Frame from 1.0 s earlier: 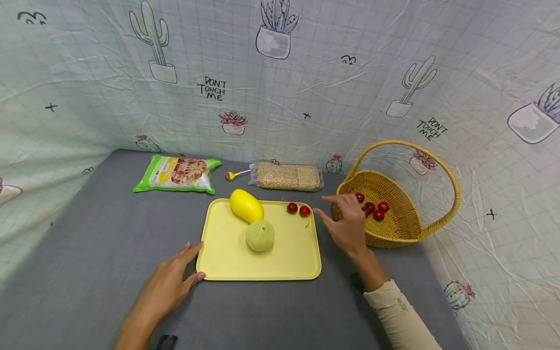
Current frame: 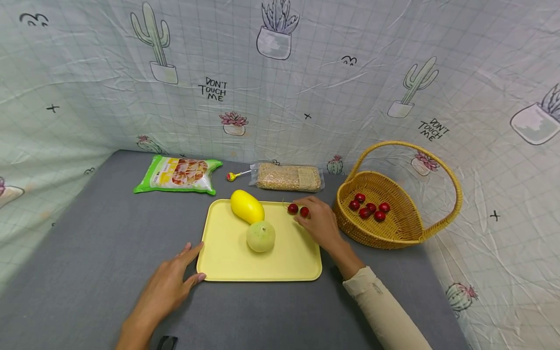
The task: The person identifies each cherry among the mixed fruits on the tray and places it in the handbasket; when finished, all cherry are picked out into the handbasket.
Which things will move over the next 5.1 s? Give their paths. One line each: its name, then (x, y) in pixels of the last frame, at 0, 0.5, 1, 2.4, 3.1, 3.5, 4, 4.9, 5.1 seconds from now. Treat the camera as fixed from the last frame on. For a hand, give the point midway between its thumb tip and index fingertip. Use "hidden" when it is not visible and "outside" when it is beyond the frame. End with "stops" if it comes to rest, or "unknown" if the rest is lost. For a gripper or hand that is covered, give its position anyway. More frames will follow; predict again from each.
red cherry: (292, 209) (293, 208) (291, 214) (306, 200) (320, 195) (332, 193) (344, 191) (363, 191) (365, 190)
right hand: (291, 211) (288, 210) (287, 215) (303, 201) (318, 197) (329, 194) (342, 192) (362, 190) (364, 190)

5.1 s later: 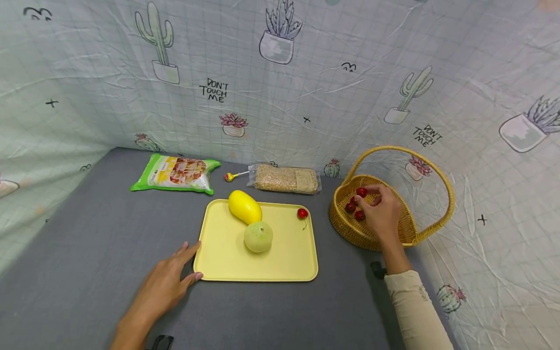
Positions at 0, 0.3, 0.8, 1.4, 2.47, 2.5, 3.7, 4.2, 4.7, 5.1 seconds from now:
red cherry: (361, 193) (364, 191) (370, 190) (371, 192) (369, 200) stops
right hand: (360, 192) (363, 190) (370, 189) (371, 191) (369, 200) (369, 200) (382, 181) (369, 185) (341, 198) (319, 206)

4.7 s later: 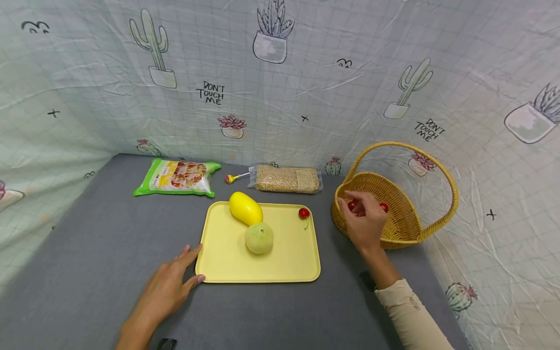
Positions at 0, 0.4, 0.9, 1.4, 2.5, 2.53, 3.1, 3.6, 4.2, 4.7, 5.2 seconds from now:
red cherry with green stem: (304, 213) (304, 213) (304, 213) (303, 214) (297, 214) (297, 215) (299, 210) (310, 202) (324, 198) (334, 198) (345, 200)
right hand: (341, 197) (319, 206) (305, 216) (300, 218) (295, 216) (295, 216) (297, 212) (308, 204) (323, 200) (333, 200) (343, 202)

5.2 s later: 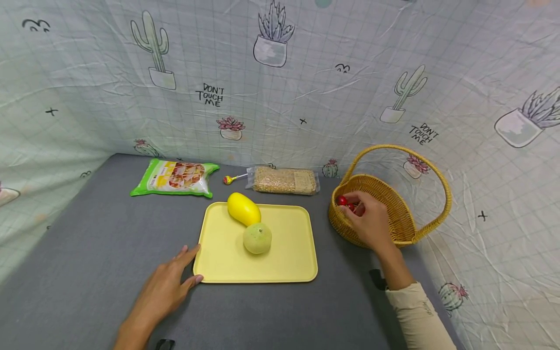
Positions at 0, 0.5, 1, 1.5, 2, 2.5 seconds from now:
red cherry with green stem: (342, 201) (350, 202) (357, 203) (363, 204) (366, 207) (369, 214)
right hand: (341, 204) (351, 204) (356, 205) (361, 206) (364, 209) (367, 216)

